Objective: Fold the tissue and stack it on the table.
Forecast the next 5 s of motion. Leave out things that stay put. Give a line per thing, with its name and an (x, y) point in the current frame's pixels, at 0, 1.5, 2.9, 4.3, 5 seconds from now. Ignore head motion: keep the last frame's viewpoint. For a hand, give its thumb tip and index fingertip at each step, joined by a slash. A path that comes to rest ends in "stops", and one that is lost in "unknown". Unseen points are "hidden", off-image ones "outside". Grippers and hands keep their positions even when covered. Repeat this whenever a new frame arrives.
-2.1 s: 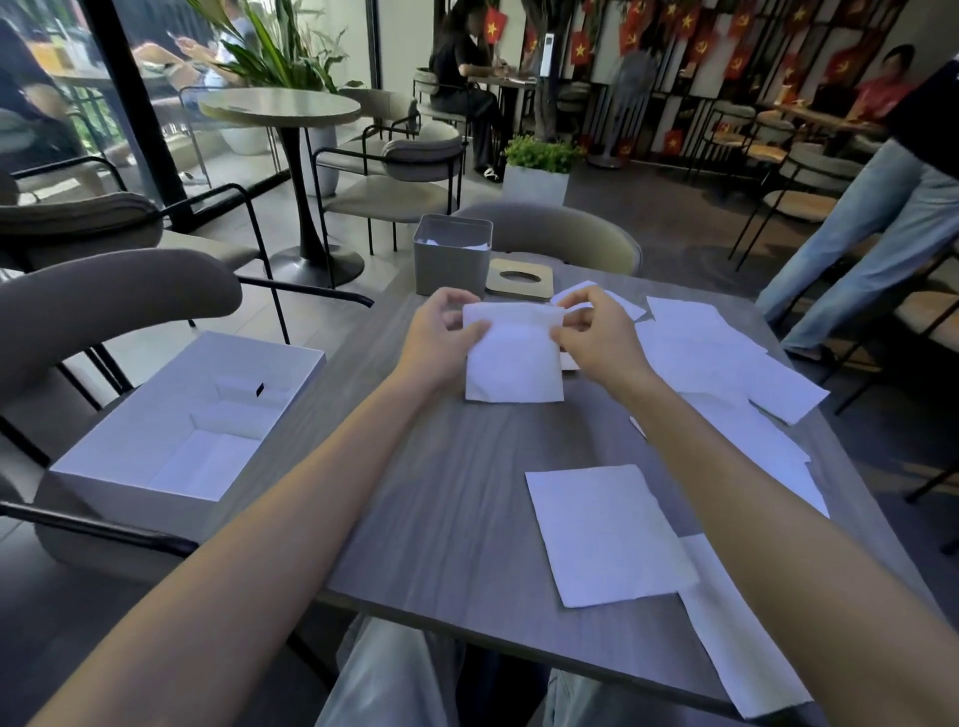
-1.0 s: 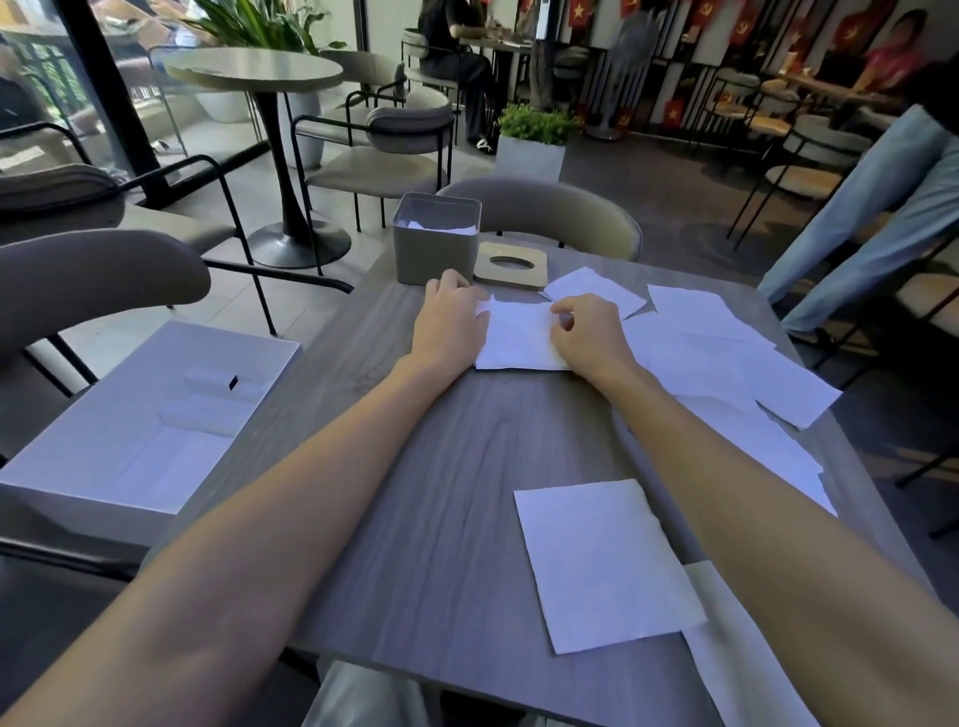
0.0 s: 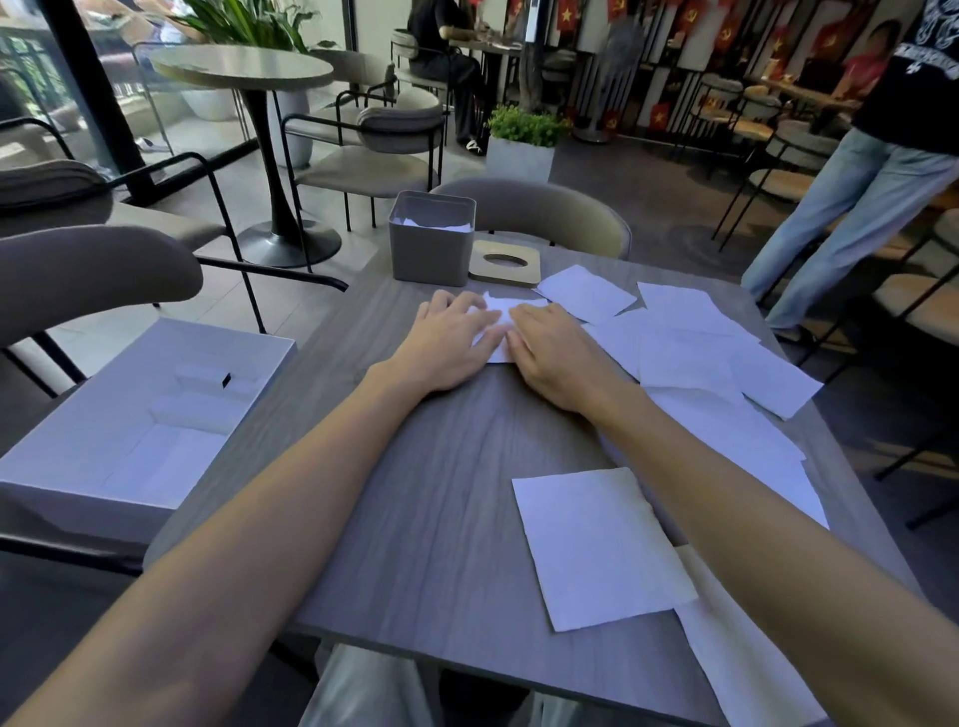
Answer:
white paper tissue: (601, 546) (563, 409) (502, 327) (531, 337) (531, 337)
left hand: (501, 327)/(500, 312) (518, 364)/(512, 378) (496, 316)/(492, 314) (569, 373)/(575, 357) (652, 381)/(654, 382)
right hand: (516, 330)/(524, 343) (565, 367)/(565, 344) (510, 318)/(513, 329) (586, 351)/(589, 357) (725, 377)/(710, 381)

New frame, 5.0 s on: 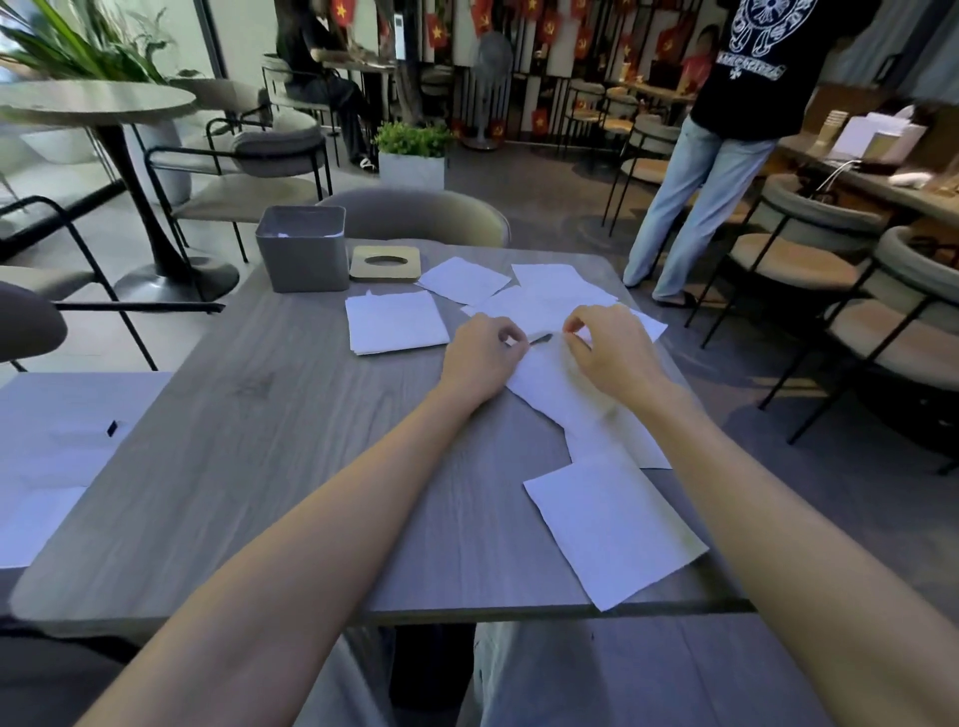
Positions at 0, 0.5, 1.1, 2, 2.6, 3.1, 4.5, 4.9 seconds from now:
white paper tissue: (548, 324) (489, 293) (389, 287) (394, 308) (391, 314) (391, 313) (381, 305) (381, 305)
left hand: (522, 345)/(525, 346) (457, 250)/(444, 223) (368, 268)/(372, 290) (363, 297)/(353, 289) (352, 310)/(364, 315) (377, 307)/(370, 293) (453, 338)/(461, 328) (542, 384)/(518, 362)
right hand: (580, 331)/(570, 337) (489, 250)/(472, 254) (419, 253)/(409, 245) (427, 297)/(441, 288) (431, 313)/(432, 309) (436, 302)/(430, 297) (455, 314)/(449, 320) (573, 363)/(569, 342)

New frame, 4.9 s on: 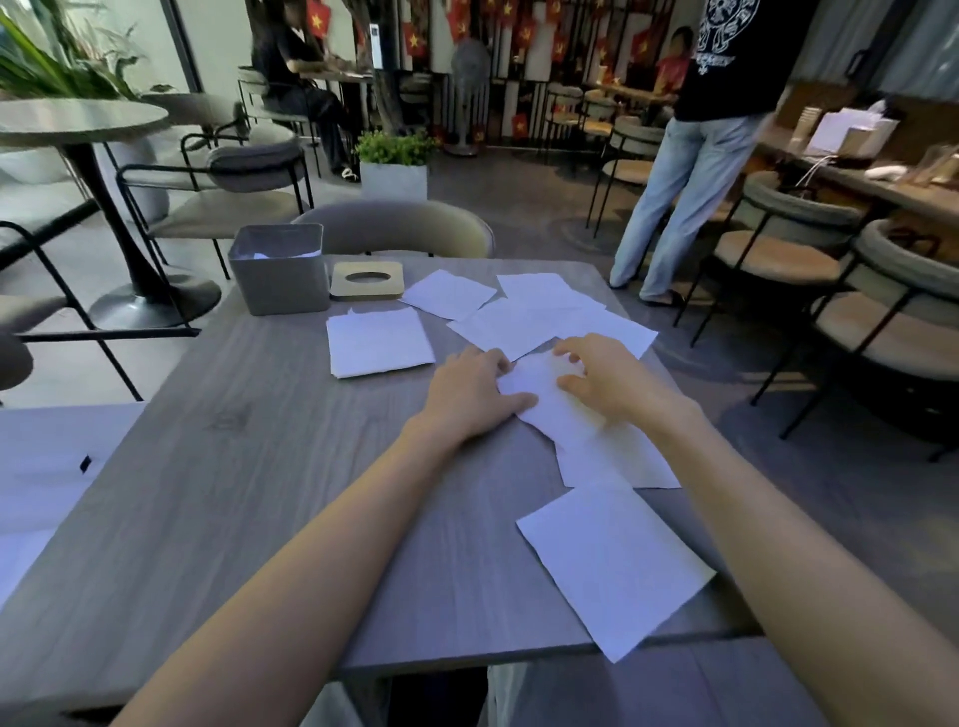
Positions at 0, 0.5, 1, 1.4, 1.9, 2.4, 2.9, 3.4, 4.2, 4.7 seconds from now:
white paper tissue: (556, 396) (537, 374) (459, 359) (412, 337) (404, 351) (383, 334) (374, 328) (374, 309) (372, 341) (375, 341)
left hand: (533, 401)/(507, 378) (495, 359)/(496, 365) (405, 319)/(414, 330) (361, 291)/(370, 295) (370, 308)/(386, 324) (351, 300)/(366, 314) (328, 289)/(328, 330) (327, 290)/(329, 294) (333, 325)/(320, 309) (334, 327)/(341, 348)
right hand: (564, 377)/(559, 354) (567, 326)/(548, 321) (478, 342)/(475, 324) (444, 290)/(433, 293) (422, 293)/(416, 293) (411, 299)/(405, 274) (403, 291)/(406, 306) (403, 286)/(418, 280) (403, 322)/(411, 325) (413, 318)/(412, 324)

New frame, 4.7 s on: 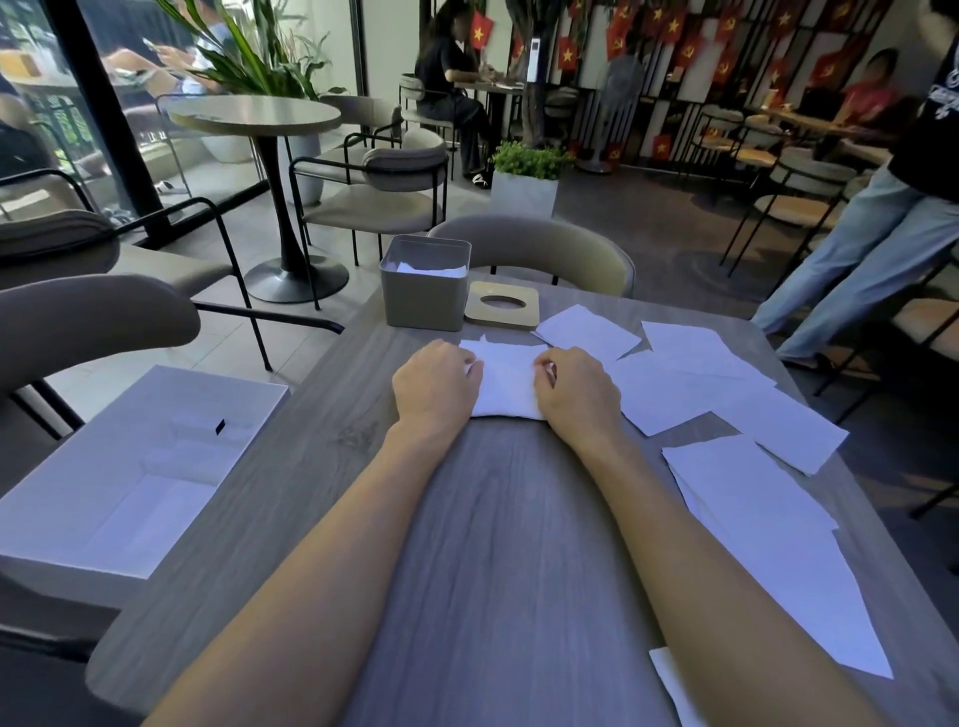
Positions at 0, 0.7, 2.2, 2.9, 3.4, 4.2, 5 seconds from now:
white paper tissue: (746, 489) (746, 489) (734, 482) (678, 453) (579, 402) (558, 398) (510, 366)
left hand: (467, 355)/(468, 377) (665, 434)/(665, 427) (671, 429)/(672, 430) (628, 384)/(642, 389) (536, 348)/(547, 338) (528, 340)/(541, 348) (472, 343)/(465, 325)
right hand: (549, 360)/(545, 364) (690, 412)/(682, 414) (761, 425)/(751, 406) (705, 382)/(696, 377) (583, 349)/(578, 354) (596, 347)/(586, 357) (551, 341)/(547, 350)

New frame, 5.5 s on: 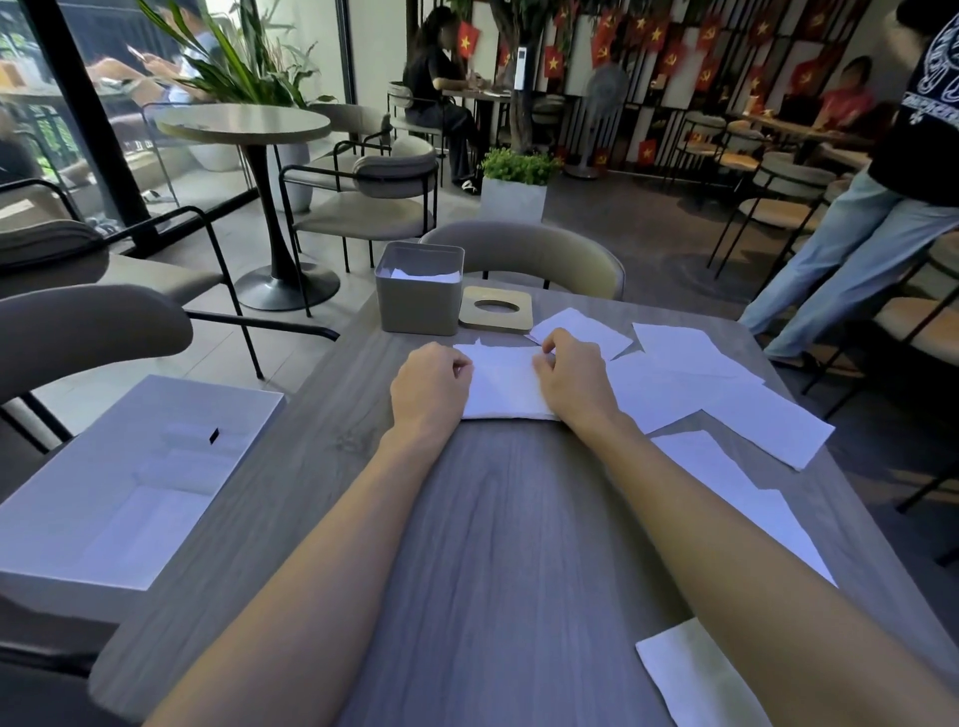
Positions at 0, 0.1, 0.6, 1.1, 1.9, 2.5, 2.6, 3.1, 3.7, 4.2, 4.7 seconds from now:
white paper tissue: (694, 474) (694, 474) (694, 474) (696, 491) (668, 436) (580, 392) (579, 393) (538, 360) (512, 347) (503, 351) (508, 355)
left hand: (452, 373)/(457, 388) (459, 365)/(466, 370) (464, 371)/(448, 362) (644, 462)/(641, 431) (619, 412)/(607, 377) (554, 360)/(530, 318) (550, 356)/(530, 324) (506, 341)/(499, 346) (476, 328)/(468, 327) (466, 317)/(479, 331) (467, 317)/(479, 331)
right hand: (546, 349)/(548, 353) (550, 351)/(550, 345) (533, 383)/(543, 389) (675, 435)/(662, 430) (666, 364)/(658, 367) (583, 353)/(565, 358) (578, 353)/(571, 351) (571, 322)/(559, 332) (531, 316)/(523, 323) (524, 317)/(497, 332) (556, 297)/(550, 351)

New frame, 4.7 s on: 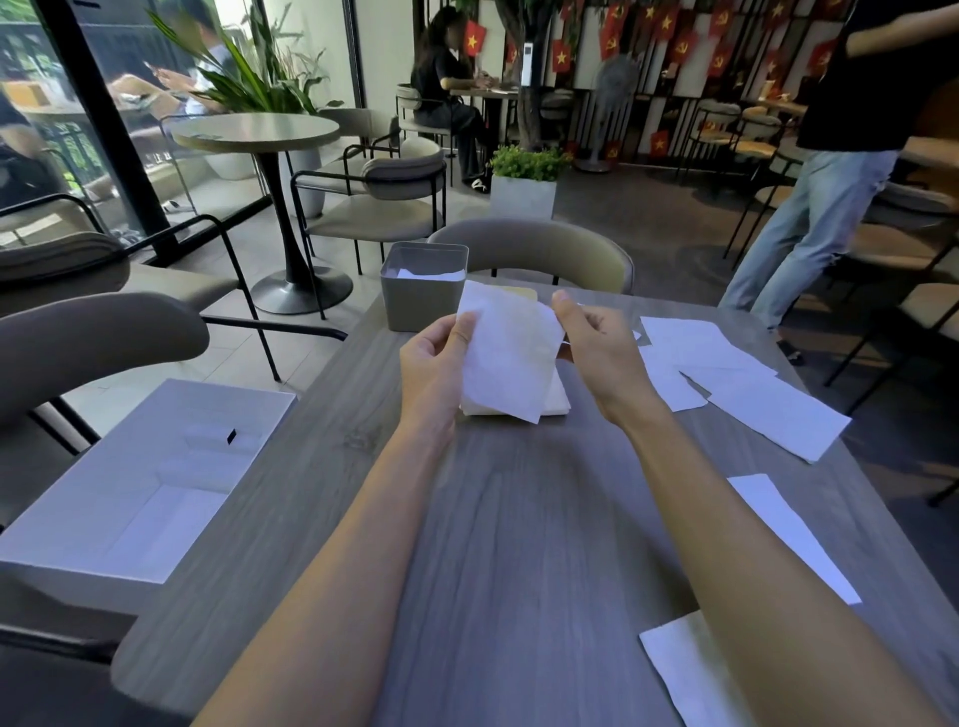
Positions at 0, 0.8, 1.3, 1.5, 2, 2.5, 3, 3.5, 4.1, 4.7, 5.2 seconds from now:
white paper tissue: (508, 351) (514, 355) (497, 344) (502, 346) (518, 357) (510, 369) (508, 376) (503, 375) (515, 382) stops
white paper tissue: (779, 538) (779, 538) (779, 538) (779, 538) (779, 538) (779, 538) (779, 538) (779, 538) (779, 538) (780, 594) (781, 601)
left hand: (469, 314)/(482, 328) (491, 324)/(493, 318) (458, 311)/(461, 307) (462, 315)/(461, 311) (472, 330)/(473, 334) (468, 347)/(463, 342) (454, 355)/(461, 355) (503, 372)/(509, 361) (487, 371)/(478, 345) (690, 507)/(693, 477) (669, 485)/(664, 466)
right hand: (556, 292)/(553, 347) (524, 329)/(536, 315) (537, 321)/(545, 323) (554, 303)/(552, 300) (557, 326)/(565, 306) (549, 346)/(557, 339) (544, 357)/(549, 347) (520, 364)/(515, 373) (570, 378)/(561, 374) (672, 477)/(706, 464) (692, 487)/(703, 492)

